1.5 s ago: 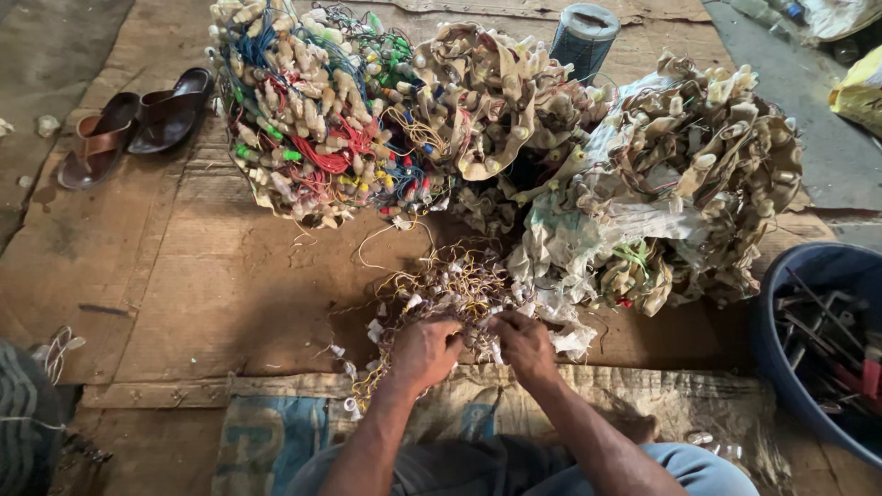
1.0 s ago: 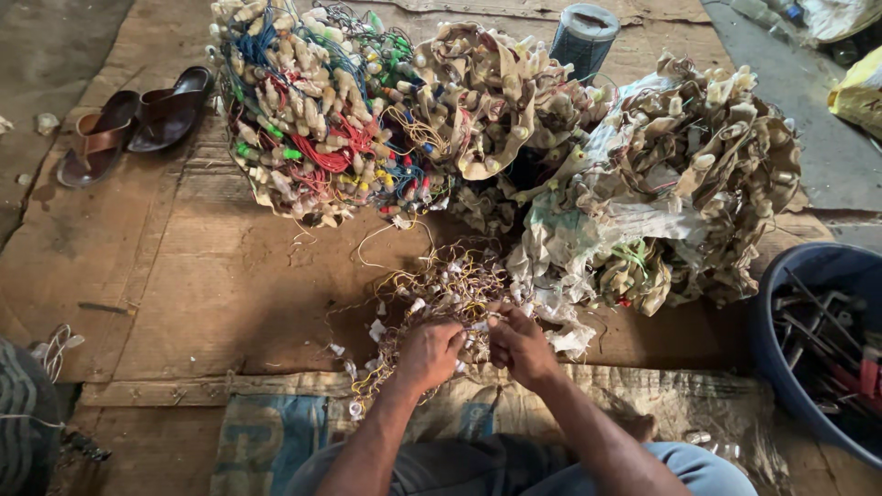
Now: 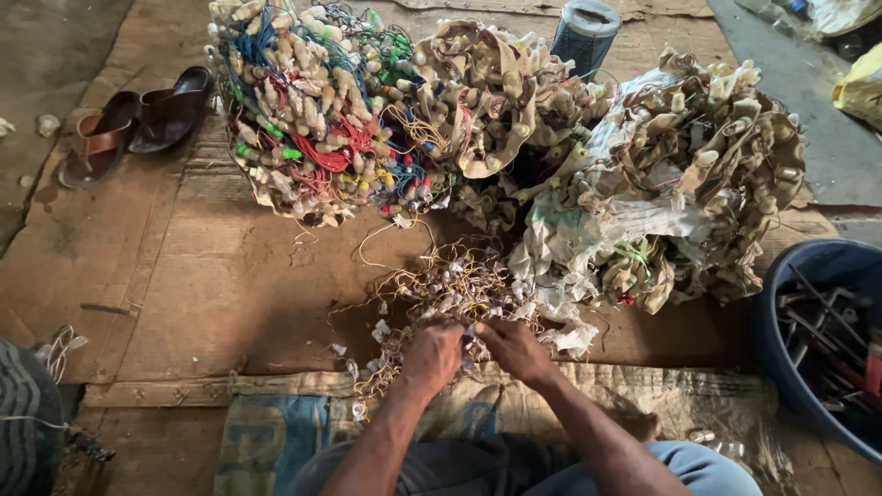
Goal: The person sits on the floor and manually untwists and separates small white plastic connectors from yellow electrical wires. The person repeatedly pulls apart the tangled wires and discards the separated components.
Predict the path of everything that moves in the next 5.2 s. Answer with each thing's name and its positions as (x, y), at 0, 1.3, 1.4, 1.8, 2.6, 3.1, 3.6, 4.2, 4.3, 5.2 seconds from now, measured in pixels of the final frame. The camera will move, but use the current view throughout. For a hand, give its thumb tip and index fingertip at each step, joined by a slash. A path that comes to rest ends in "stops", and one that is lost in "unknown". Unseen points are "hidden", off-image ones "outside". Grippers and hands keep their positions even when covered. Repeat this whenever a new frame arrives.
tangle of yellow wires with white connectors: (441, 311) (429, 311) (426, 308) (436, 311) (428, 312) (414, 300) (413, 322) (424, 316) (424, 318) (431, 313)
left hand: (458, 341)/(456, 343) (429, 304)/(417, 305) (430, 303)/(419, 303) (440, 311)/(430, 309) (424, 339)/(410, 323) (382, 343)/(384, 334) (355, 327)/(364, 318) (365, 314)/(372, 305) (370, 318)/(376, 309) (383, 319)/(390, 312)
right hand: (475, 332)/(478, 343) (655, 389)/(667, 390) (669, 419)/(673, 417) (471, 376)/(487, 368) (497, 323)/(502, 302) (490, 329)/(468, 305) (523, 291)/(526, 270) (411, 362)/(406, 338) (405, 366)/(401, 338) (421, 332)/(408, 361)

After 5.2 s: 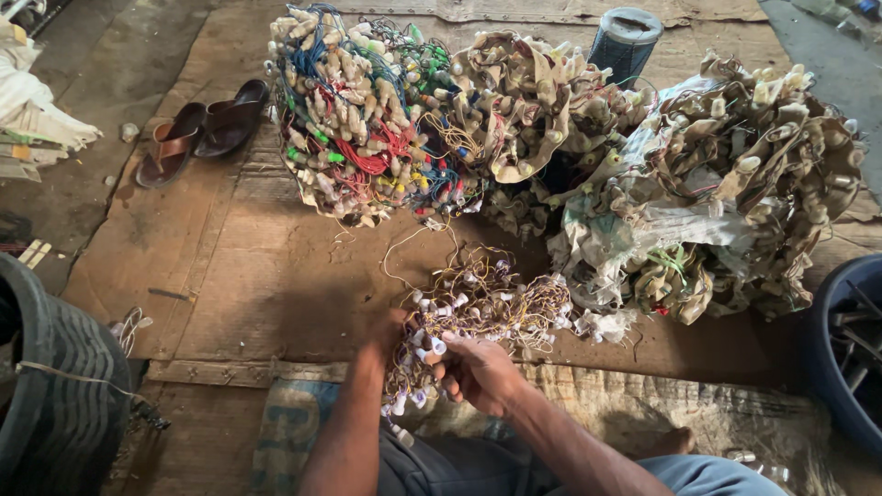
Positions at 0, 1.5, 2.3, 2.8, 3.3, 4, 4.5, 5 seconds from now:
left hand: (416, 321)/(423, 315) (400, 314)/(405, 309) (406, 312)/(411, 308) (419, 313)/(423, 309) (430, 320)/(433, 315) (424, 316)/(427, 312) (421, 314)/(424, 310) (413, 310)/(416, 307)
right hand: (449, 334)/(435, 361) (444, 362)/(438, 347) (420, 401)/(424, 362) (428, 373)/(426, 354) (434, 364)/(437, 336) (440, 355)/(439, 325) (428, 372)/(421, 354) (472, 344)/(468, 329)

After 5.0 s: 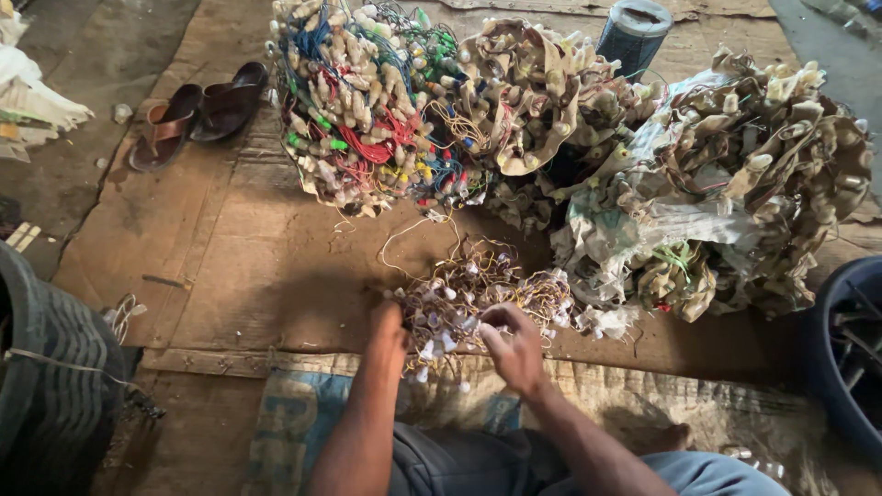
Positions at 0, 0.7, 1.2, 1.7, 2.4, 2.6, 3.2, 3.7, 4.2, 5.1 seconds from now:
tangle of yellow wires with white connectors: (466, 309) (480, 305) (474, 298) (478, 293) (479, 292) (479, 292) (479, 291) (480, 297) (469, 293) (467, 303)
left hand: (414, 298)/(416, 295) (408, 285)/(404, 276) (479, 344)/(476, 339) (485, 312)/(476, 316) (477, 314)/(479, 301) (476, 314)/(479, 307) (468, 311)/(475, 297) (473, 286)/(457, 310) (392, 255)/(388, 279) (491, 331)/(483, 290)
right hand: (475, 333)/(471, 318) (496, 323)/(498, 331) (494, 316)/(496, 337) (497, 303)/(493, 307) (500, 293)/(496, 300) (494, 302)/(491, 300) (487, 306)/(484, 303) (470, 319)/(478, 341) (476, 332)/(476, 343) (502, 311)/(496, 311)

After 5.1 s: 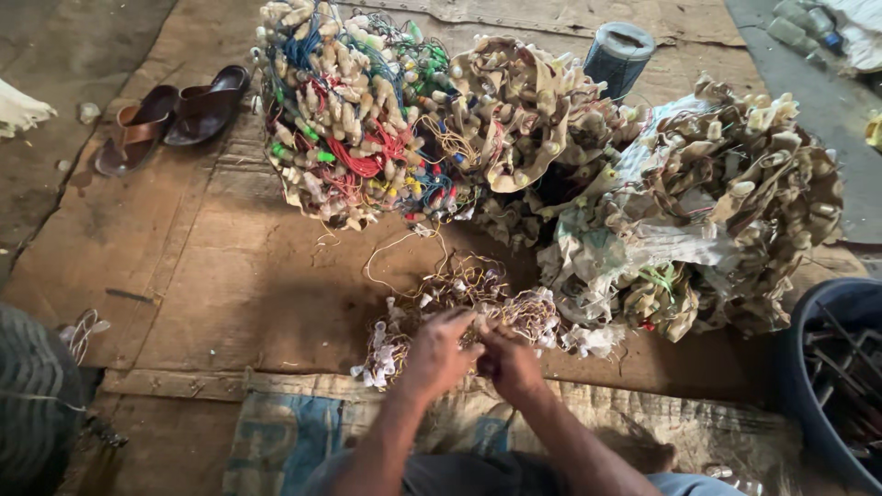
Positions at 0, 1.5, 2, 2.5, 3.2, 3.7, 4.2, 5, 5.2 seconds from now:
left hand: (479, 348)/(472, 308) (494, 335)/(494, 321) (481, 339)/(489, 327) (484, 339)/(485, 341) (481, 341)/(495, 326) (456, 317)/(459, 313) (439, 287)/(436, 282) (478, 329)/(487, 311) (492, 330)/(496, 317)
right hand: (488, 329)/(483, 328) (517, 328)/(516, 324) (519, 320)/(517, 325) (510, 330)/(505, 325) (502, 342)/(501, 345) (563, 346)/(553, 349) (639, 391)/(650, 399) (502, 303)/(502, 299) (518, 310)/(511, 320)

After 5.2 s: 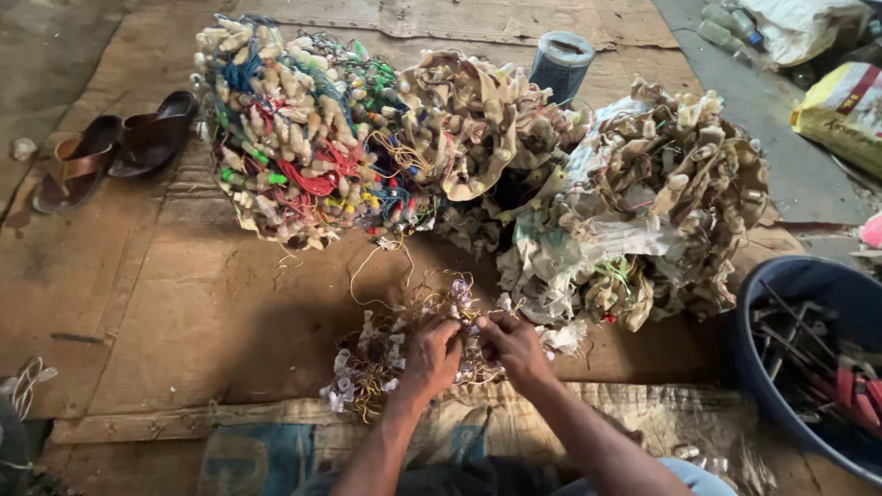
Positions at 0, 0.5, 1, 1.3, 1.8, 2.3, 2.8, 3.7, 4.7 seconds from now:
left hand: (457, 341)/(460, 327) (447, 338)/(458, 314) (442, 342)/(450, 330) (442, 345)/(451, 324) (439, 324)/(436, 326) (435, 320)/(429, 322) (424, 313)/(415, 292) (455, 338)/(458, 334) (455, 333)/(458, 325)
right hand: (481, 317)/(476, 328) (474, 327)/(469, 323) (473, 332)/(477, 351) (466, 332)/(470, 354) (484, 326)/(475, 329) (457, 343)/(456, 328) (483, 323)/(478, 322) (479, 323)/(475, 326) (478, 320)/(479, 331)

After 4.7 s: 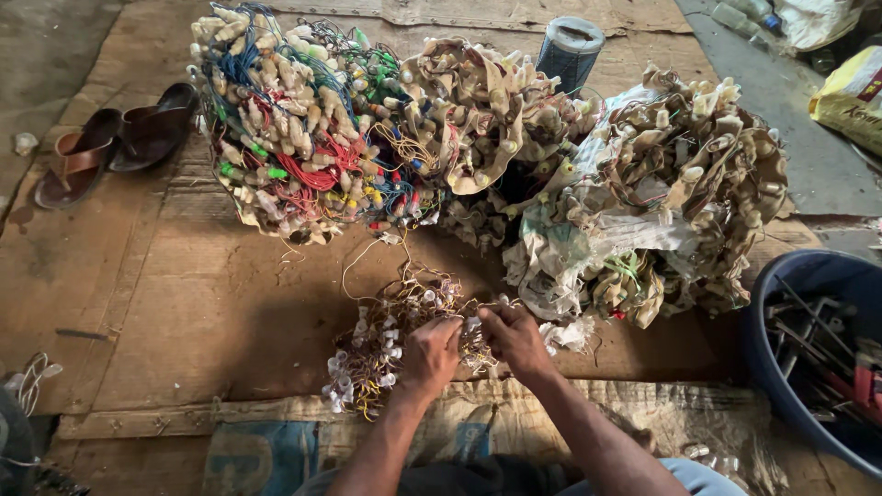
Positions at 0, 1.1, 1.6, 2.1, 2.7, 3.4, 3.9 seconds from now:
left hand: (458, 329)/(461, 321) (457, 353)/(454, 330) (425, 306)/(418, 316) (424, 300)/(424, 301) (421, 300)/(424, 303) (462, 351)/(470, 333) (453, 341)/(457, 338)
right hand: (481, 316)/(481, 327) (471, 329)/(475, 340) (538, 321)/(526, 337) (634, 394)/(635, 398) (425, 365)/(440, 362) (484, 335)/(477, 355) (472, 335)/(467, 337)

